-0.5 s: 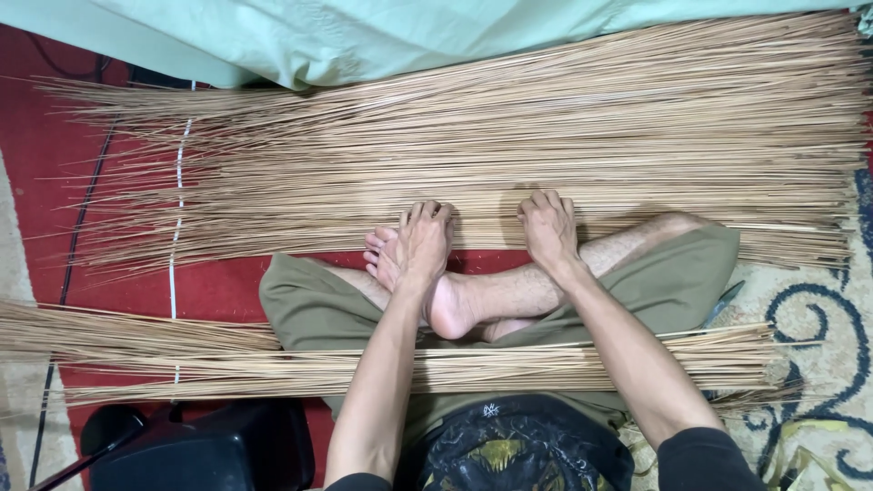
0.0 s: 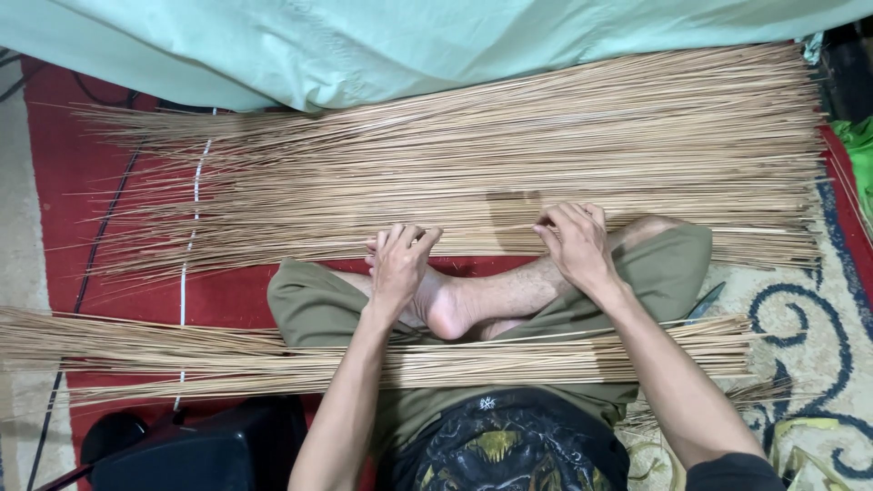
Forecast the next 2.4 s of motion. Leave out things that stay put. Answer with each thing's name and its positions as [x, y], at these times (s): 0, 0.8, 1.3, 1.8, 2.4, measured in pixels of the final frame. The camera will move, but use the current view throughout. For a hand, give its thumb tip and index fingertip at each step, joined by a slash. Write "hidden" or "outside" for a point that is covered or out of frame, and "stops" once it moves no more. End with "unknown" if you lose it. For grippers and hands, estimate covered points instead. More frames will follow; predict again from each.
small bundle of thin tan broom sticks: [426, 366] [423, 358] [420, 358] [396, 267] [306, 234]
left hand: [429, 244]/[439, 235] [408, 371]/[398, 331] [409, 364]/[402, 354] [483, 346]/[459, 349] [475, 200]/[484, 250]
right hand: [534, 231]/[536, 225] [539, 337]/[539, 330] [534, 364]/[532, 341] [593, 256]/[600, 267] [488, 240]/[509, 245]

